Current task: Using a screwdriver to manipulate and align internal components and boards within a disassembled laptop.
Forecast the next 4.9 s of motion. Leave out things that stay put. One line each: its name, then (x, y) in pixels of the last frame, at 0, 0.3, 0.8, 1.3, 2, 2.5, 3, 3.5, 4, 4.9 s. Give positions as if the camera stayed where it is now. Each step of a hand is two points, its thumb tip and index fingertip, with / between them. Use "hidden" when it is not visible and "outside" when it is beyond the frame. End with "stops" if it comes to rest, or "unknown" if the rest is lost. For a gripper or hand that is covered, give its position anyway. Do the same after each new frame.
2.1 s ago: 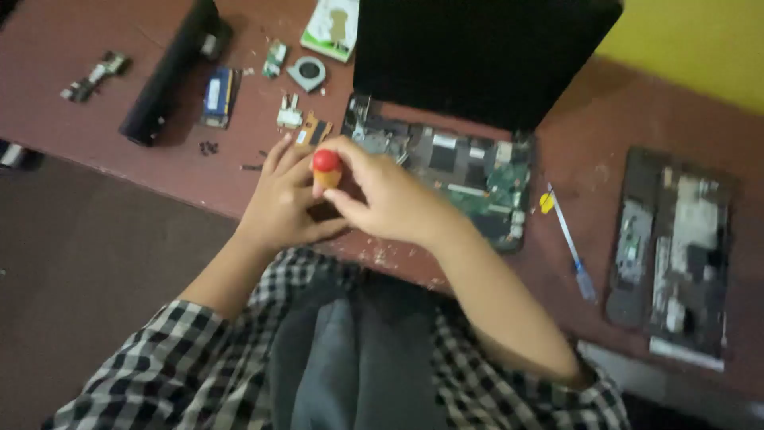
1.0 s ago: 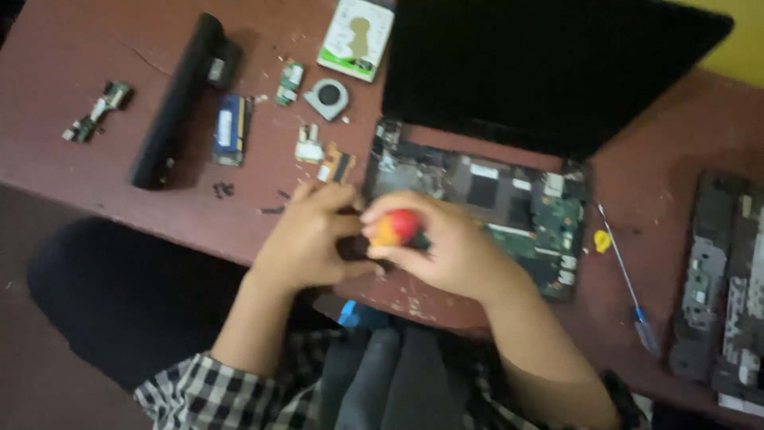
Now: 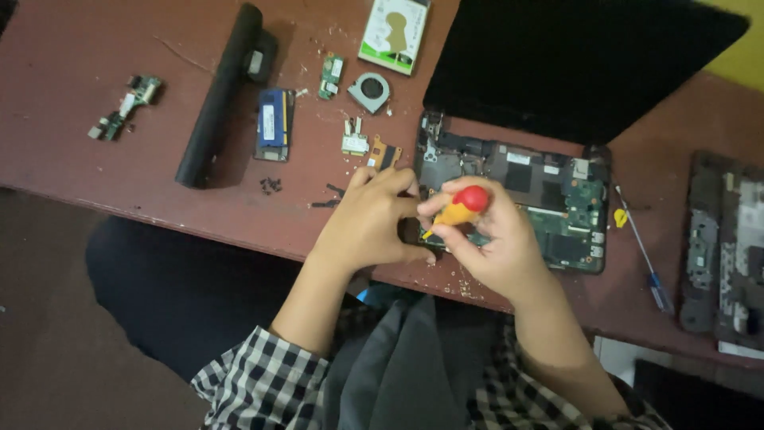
orange screwdriver with red cap: (450, 216) (443, 228) (448, 216) (462, 228) (456, 229) (455, 223) (448, 227) (450, 230) (453, 225) (488, 243)
right hand: (428, 228)/(442, 188) (440, 239)/(433, 198) (441, 236)/(446, 197) (427, 235)/(447, 215) (431, 241)/(443, 224) (447, 239)/(435, 207) (417, 231)/(439, 217) (435, 242)/(426, 230) (425, 237)/(437, 230) (454, 239)/(486, 236)

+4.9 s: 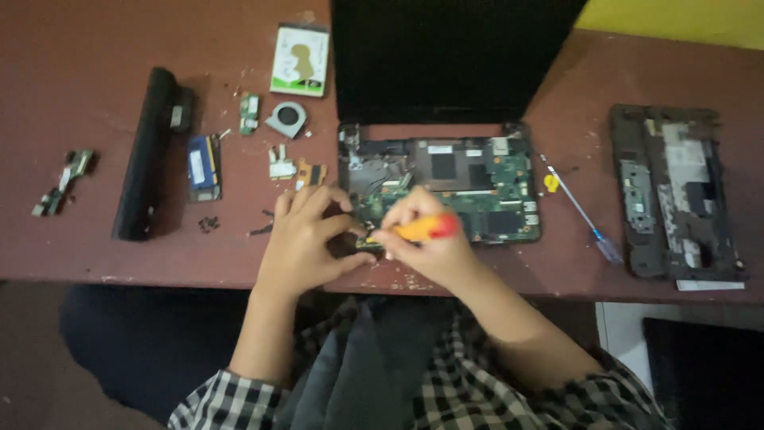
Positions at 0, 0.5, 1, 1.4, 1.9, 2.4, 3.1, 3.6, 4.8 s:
orange screwdriver with red cap: (408, 232) (655, 286) (647, 295) (661, 292) (557, 371) (478, 351) (527, 341) (609, 259) (536, 222)
tiny black screw: hidden hidden hidden hidden hidden (373, 248) (426, 235) (505, 194) hidden
left hand: (366, 260)/(354, 238) (508, 217)/(496, 188) (564, 113)/(569, 117) (633, 140)/(629, 143) (450, 273)/(439, 264) (376, 256)/(382, 251) (439, 253)/(456, 251) (379, 211)/(371, 192) (440, 246)/(443, 237)
right hand: (376, 234)/(405, 225) (653, 264)/(649, 259) (642, 276)/(646, 277) (657, 273)/(658, 271) (570, 410)/(573, 380) (471, 372)/(473, 338) (500, 347)/(517, 318) (569, 261)/(582, 236) (511, 225)/(518, 219)

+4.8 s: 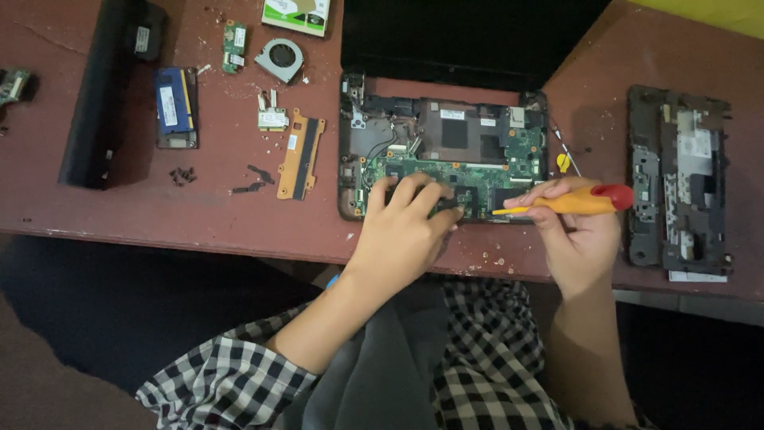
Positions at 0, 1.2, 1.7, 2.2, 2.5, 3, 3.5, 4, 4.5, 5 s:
orange screwdriver with red cap: (561, 204) (546, 218) (555, 207) (552, 206) (558, 209) (553, 202) (550, 205) (555, 214) (541, 201) (544, 197)
right hand: (532, 205)/(542, 199) (504, 204)/(549, 202) (537, 210)/(527, 199) (512, 200)/(544, 186) (534, 217)/(534, 207) (515, 199)/(549, 186) (520, 214)/(535, 196) (514, 209)/(539, 204) (515, 207)/(531, 190) (531, 206)/(523, 188)

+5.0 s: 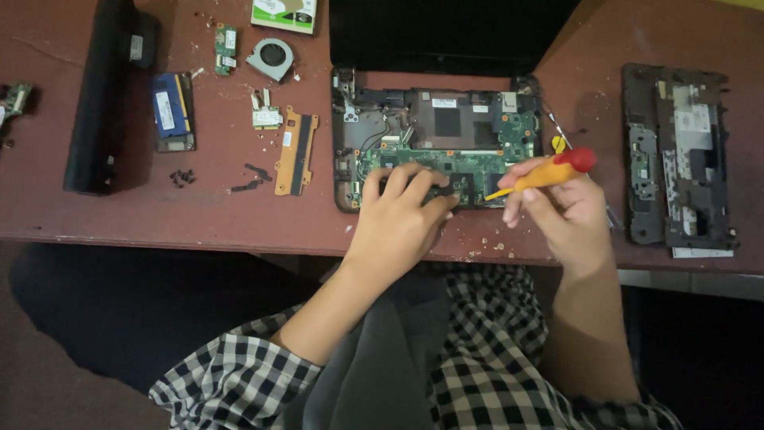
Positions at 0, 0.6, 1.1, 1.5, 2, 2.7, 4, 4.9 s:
orange screwdriver with red cap: (537, 178) (542, 188) (540, 195) (555, 187) (551, 188) (541, 185) (547, 205) (529, 225)
left hand: (450, 210)/(444, 205) (450, 207)/(445, 204) (452, 208)/(445, 205) (449, 208)/(444, 205) (449, 209)/(445, 205) (447, 207)/(443, 204) (451, 211)/(447, 206) (355, 148)/(302, 203)
right hand: (524, 188)/(516, 171) (503, 188)/(533, 174) (510, 205)/(519, 193) (515, 180)/(533, 183) (521, 196)/(517, 184) (527, 193)/(514, 183) (507, 208)/(540, 192) (513, 227)/(509, 222)

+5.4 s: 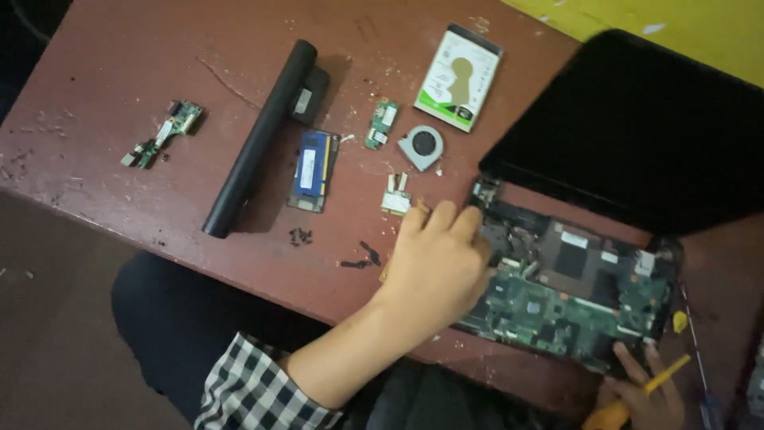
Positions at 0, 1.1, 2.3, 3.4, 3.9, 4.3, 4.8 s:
orange screwdriver with red cap: (627, 404) (625, 403) (640, 406) (633, 412) (634, 411) (636, 411) (649, 414)
left hand: (489, 275)/(472, 255) (436, 261)/(443, 252) (382, 202)/(403, 186) (374, 202)/(392, 193) (373, 188)/(369, 178) (380, 203)/(380, 189) (386, 211)/(376, 202)
right hand: (609, 377)/(611, 384) (616, 380)/(609, 384) (599, 420)/(616, 394) (619, 392)/(615, 389) (624, 385)/(618, 388) (619, 389)/(619, 387) (621, 393)/(628, 388)

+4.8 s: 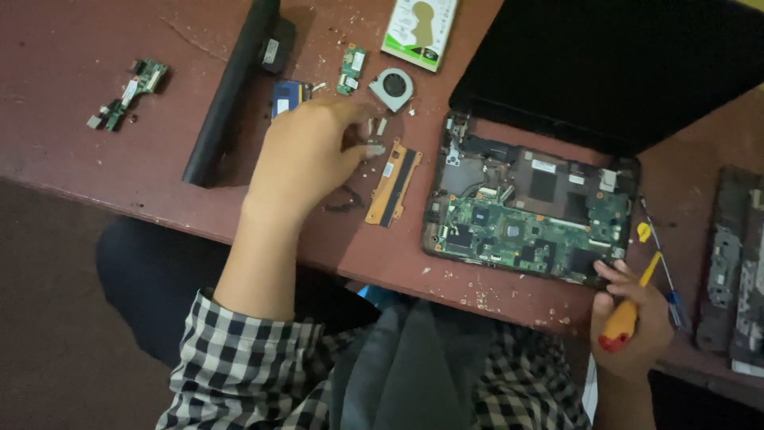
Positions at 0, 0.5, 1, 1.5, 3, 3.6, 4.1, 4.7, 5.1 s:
orange screwdriver with red cap: (629, 307) (541, 218) (515, 212) (530, 198) stops
small wireless card with white label: (372, 148) (453, 193) (467, 201) (472, 236) stops
left hand: (366, 152)/(356, 142) (443, 202)/(446, 176) (458, 206)/(467, 189) (467, 237)/(475, 224) (462, 227)/(464, 227) (455, 285)/(463, 227) (441, 229)/(460, 234) (446, 196)/(440, 175) (350, 148)/(355, 152)
right hand: (603, 293)/(608, 289) (506, 227)/(520, 220) (479, 222)/(499, 217) (494, 198)/(514, 204) (495, 194)/(511, 203) (499, 202)/(510, 202) stops

